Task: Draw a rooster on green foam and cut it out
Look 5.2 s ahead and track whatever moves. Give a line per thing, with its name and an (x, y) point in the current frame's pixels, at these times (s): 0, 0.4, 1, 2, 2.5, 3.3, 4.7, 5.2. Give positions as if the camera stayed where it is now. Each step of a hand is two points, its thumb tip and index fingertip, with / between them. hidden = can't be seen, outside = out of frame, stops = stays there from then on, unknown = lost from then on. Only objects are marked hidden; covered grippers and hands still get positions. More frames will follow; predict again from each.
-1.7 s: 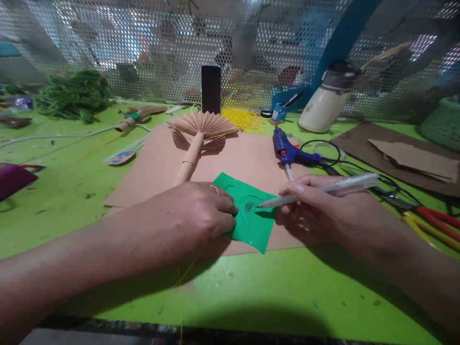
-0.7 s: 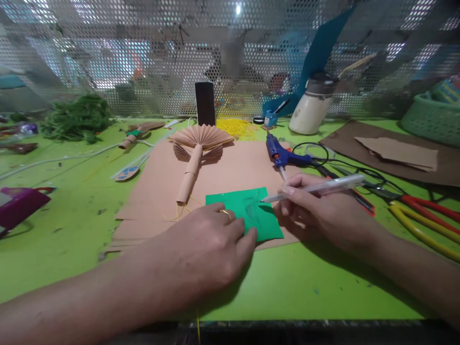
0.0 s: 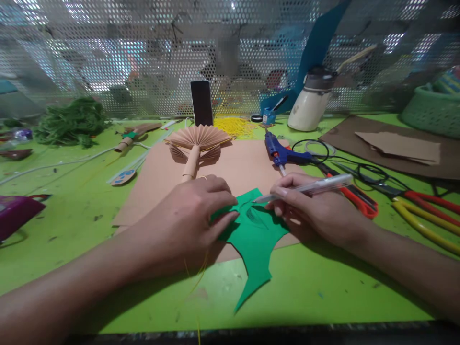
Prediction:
silver pen: (303, 190) (313, 191) (319, 198) (309, 201) (308, 202) (305, 200) stops
left hand: (241, 212)/(238, 218) (239, 228)/(235, 220) (243, 238)/(231, 227) (243, 239)/(228, 233) (242, 238)/(229, 232) (241, 239)/(229, 232) (241, 235)/(227, 234) (243, 235)/(228, 231)
right hand: (270, 189)/(275, 201) (276, 188)/(282, 206) (277, 193)/(277, 204) (274, 194)/(274, 213) (272, 197)/(276, 216) (272, 198)/(270, 213) (273, 197)/(272, 211) (271, 194)/(271, 209)

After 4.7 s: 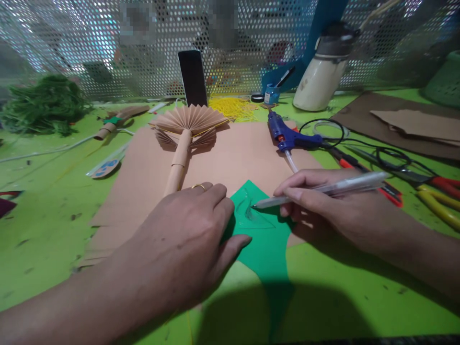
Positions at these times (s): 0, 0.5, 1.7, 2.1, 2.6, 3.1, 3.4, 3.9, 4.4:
silver pen: (320, 192) (319, 189) (321, 190) (323, 188) (330, 185) (329, 190) (320, 188) (316, 191) (317, 191)
right hand: (278, 189)/(276, 205) (276, 185)/(275, 203) (281, 191)/(282, 208) (286, 184)/(292, 205) (293, 186)/(299, 207) (288, 187)/(294, 208) (281, 181)/(280, 198) (277, 185)/(278, 208) (274, 188)/(277, 210)

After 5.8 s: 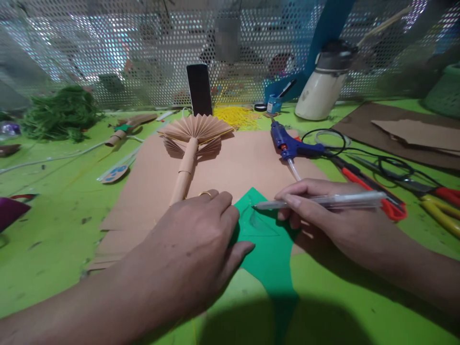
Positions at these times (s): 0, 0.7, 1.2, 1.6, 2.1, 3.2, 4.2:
silver pen: (320, 201) (320, 196) (317, 198) (320, 208) (320, 200) (317, 200) (313, 211)
right hand: (280, 196)/(277, 214) (282, 192)/(282, 213) (280, 193)/(278, 212) (279, 202)/(284, 228) (280, 196)/(282, 218) (277, 194)/(276, 213) (275, 213)/(274, 230)

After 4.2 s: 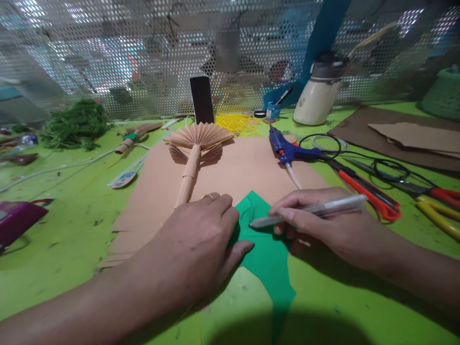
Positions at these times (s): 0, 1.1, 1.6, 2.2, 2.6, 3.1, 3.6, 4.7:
silver pen: (308, 211) (305, 207) (314, 201) (303, 210) (303, 210) (307, 205) (307, 200) (307, 198)
right hand: (272, 213)/(273, 230) (271, 209)/(271, 224) (276, 202)/(280, 217) (272, 212)/(272, 226) (271, 212)/(272, 228) (274, 204)/(275, 221) (274, 202)/(269, 211) (273, 203)/(267, 213)

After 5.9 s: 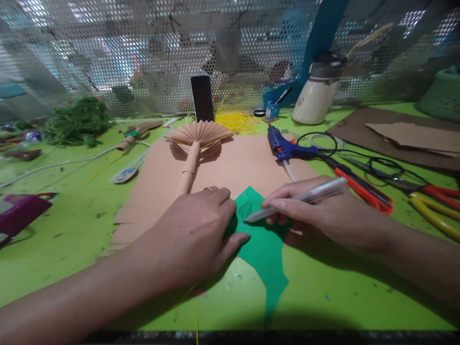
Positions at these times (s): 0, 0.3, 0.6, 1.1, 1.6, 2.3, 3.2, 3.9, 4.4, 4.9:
silver pen: (295, 201) (299, 192) (300, 189) (300, 192) (302, 195) (301, 194) (307, 202) (307, 196) (309, 202) (312, 200)
right hand: (265, 201)/(260, 213) (267, 188)/(263, 200) (271, 188)/(267, 203) (268, 190)/(265, 205) (269, 197)/(268, 212) (272, 194)/(266, 206) (270, 207)/(273, 222) (272, 205)/(272, 215) (274, 210)/(277, 223) unknown

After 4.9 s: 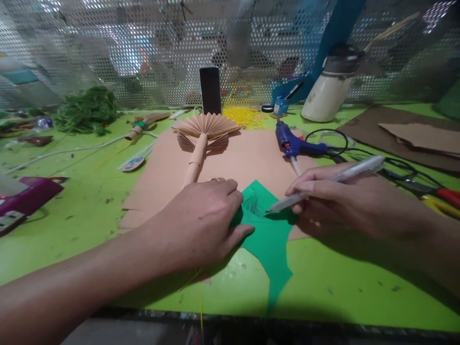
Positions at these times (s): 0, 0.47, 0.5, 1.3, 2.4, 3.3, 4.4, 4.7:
green foam sheet: (265, 230) (262, 228) (261, 228) (253, 225) (254, 228) (254, 219) stops
silver pen: (320, 195) (323, 193) (330, 188) (330, 185) (322, 181) (313, 183) (302, 185) (305, 187)
left hand: (248, 226)/(231, 218) (244, 219)/(232, 208) (244, 220)/(231, 207) (233, 223)/(233, 198) (230, 244)/(238, 210) (228, 211)/(248, 201) (231, 204)/(242, 212) (232, 205)/(243, 210)

